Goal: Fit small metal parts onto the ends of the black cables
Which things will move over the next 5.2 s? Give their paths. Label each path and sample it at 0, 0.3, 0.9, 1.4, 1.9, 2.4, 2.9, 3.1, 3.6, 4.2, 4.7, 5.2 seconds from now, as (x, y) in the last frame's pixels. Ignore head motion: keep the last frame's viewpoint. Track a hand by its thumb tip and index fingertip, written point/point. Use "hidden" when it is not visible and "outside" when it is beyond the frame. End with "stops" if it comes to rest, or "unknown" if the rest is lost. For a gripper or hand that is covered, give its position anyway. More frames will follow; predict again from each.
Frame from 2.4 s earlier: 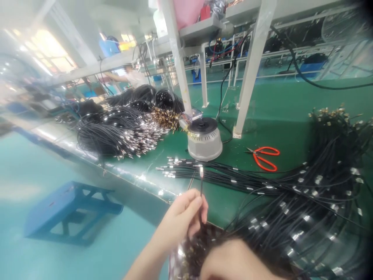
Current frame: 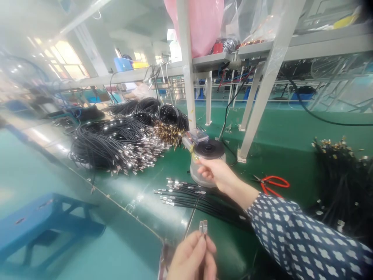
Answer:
bunch of black cables with metal plugs: (203, 237) (203, 241) (203, 247) (205, 263) (209, 258) (215, 265) (213, 265) (212, 265) (212, 265) (211, 263) (207, 261) (211, 267)
small piece of yellow tape: (195, 158) (196, 158) (229, 259) (230, 256) (231, 253) (226, 256) (221, 259) (220, 259) (219, 259) (217, 255) (215, 250) (216, 254)
small piece of yellow tape: hidden hidden (231, 247) (234, 226) (252, 229) (244, 227) (242, 228) (242, 228) (240, 228) (239, 227) (242, 228) (244, 228)
left hand: (206, 234)/(212, 253) (206, 238)/(215, 255) (211, 245)/(216, 255) (225, 262)/(220, 275) (217, 256)/(213, 262) (222, 264)/(217, 249) (224, 266)/(216, 248) (222, 265)/(216, 248) (222, 265)/(217, 248) (220, 263)/(214, 262) (213, 257)/(211, 265) (216, 256)/outside
right hand: (199, 159)/(196, 163) (199, 157)/(196, 158) (226, 230)/outside (231, 241)/(235, 267) (232, 254)/(236, 240) (224, 259)/(230, 244) (221, 256)/(229, 246) (221, 255)/(228, 245) (220, 255)/(228, 247) (217, 251)/(227, 242) (222, 250)/(229, 236) (220, 249)/(233, 239)

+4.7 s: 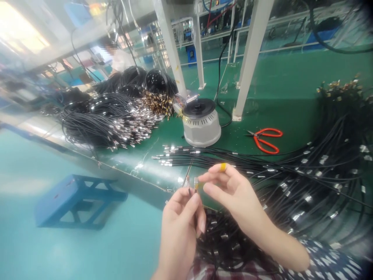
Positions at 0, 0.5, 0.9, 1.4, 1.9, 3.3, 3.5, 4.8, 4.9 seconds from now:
bunch of black cables with metal plugs: (194, 195) (195, 197) (196, 194) (195, 197) (194, 198) (197, 196) (195, 199) (192, 205) (192, 204)
left hand: (198, 192)/(197, 197) (200, 190)/(202, 205) (199, 188)/(202, 202) (196, 191)/(197, 205) (195, 188)/(200, 196) (210, 189)/(209, 207) (213, 195)/(206, 207) (212, 199)/(209, 203) (212, 199)/(209, 204)
right hand: (203, 185)/(212, 176) (201, 184)/(215, 178) (202, 184)/(219, 180) (205, 187)/(222, 184) (203, 186)/(221, 184) (203, 187)/(216, 181) (205, 190)/(215, 185) (216, 217)/(216, 225) (213, 212)/(214, 219)

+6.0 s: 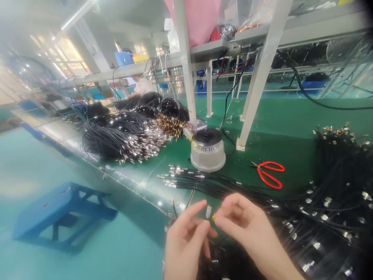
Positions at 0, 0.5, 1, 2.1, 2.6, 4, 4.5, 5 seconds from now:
bunch of black cables with metal plugs: (206, 222) (208, 227) (210, 227) (204, 224) (207, 224) hidden hidden (171, 229)
small piece of yellow tape: (214, 219) (214, 219) (214, 218) (209, 213) (208, 215) hidden hidden hidden
left hand: (209, 218)/(205, 204) (212, 227)/(209, 214) (213, 226)/(211, 214) (208, 217)/(204, 224) (209, 216)/(210, 236) unknown
right hand: (213, 217)/(223, 215) (216, 219)/(226, 216) (217, 216)/(227, 216) (216, 210)/(219, 204) (212, 212)/(224, 207) unknown

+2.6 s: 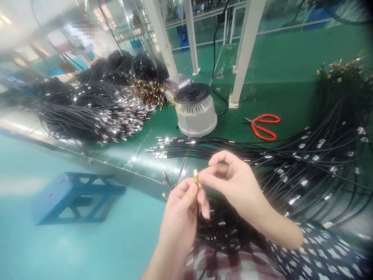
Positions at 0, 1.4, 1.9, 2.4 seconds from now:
bunch of black cables with metal plugs: (196, 187) hidden hidden (162, 198)

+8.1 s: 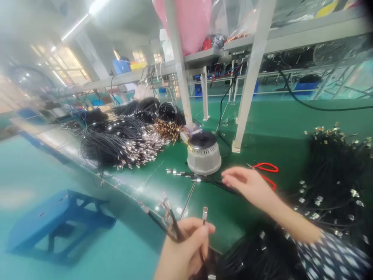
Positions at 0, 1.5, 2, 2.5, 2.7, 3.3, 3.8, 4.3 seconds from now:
bunch of black cables with metal plugs: (178, 232) hidden hidden hidden (176, 219) (172, 229) (174, 237) (176, 240)
small piece of yellow tape: hidden (186, 145) (184, 140) (205, 194) (213, 216) (208, 218) (206, 218) (204, 219)
small piece of yellow tape: hidden hidden hidden (208, 189) (215, 210) (225, 197) (225, 192) (223, 191)
right hand: (224, 176)/(221, 177) (189, 146)/(186, 150) (188, 142)/(185, 144) (200, 173)/(199, 207) (206, 193)/(214, 238) (207, 211)/(207, 199) (206, 218)/(212, 205) (205, 219)/(210, 207)

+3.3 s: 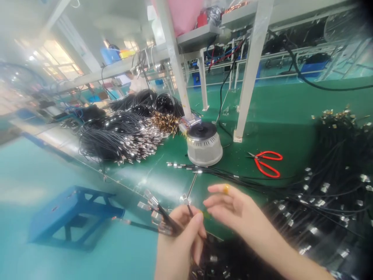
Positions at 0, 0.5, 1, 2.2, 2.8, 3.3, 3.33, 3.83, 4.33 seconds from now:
bunch of black cables with metal plugs: (173, 223) (175, 231) (177, 233) (178, 235) (173, 223) (175, 221) (175, 221) (177, 222) (174, 227)
small piece of yellow tape: (209, 211) (206, 211) (204, 212) (203, 211) (202, 215) (203, 214) (203, 213) hidden hidden
small piece of yellow tape: (226, 189) (226, 184) (223, 183) (222, 184) (223, 186) (227, 183) (226, 182) (235, 184) (218, 184)
left hand: (202, 211)/(200, 219) (203, 215)/(200, 203) (207, 219)/(205, 204) (207, 219)/(205, 203) (198, 207)/(203, 207) (210, 220)/(202, 226) (209, 219)/(204, 226) (209, 223)/(201, 220) (207, 240)/(204, 230)
right hand: (207, 204)/(207, 191) (206, 211)/(212, 197) (206, 212)/(210, 200) (205, 211)/(209, 201) (205, 215)/(211, 201) (207, 212)/(214, 196) (207, 212)/(214, 195) (205, 207)/(220, 205) (201, 218)/(208, 201)

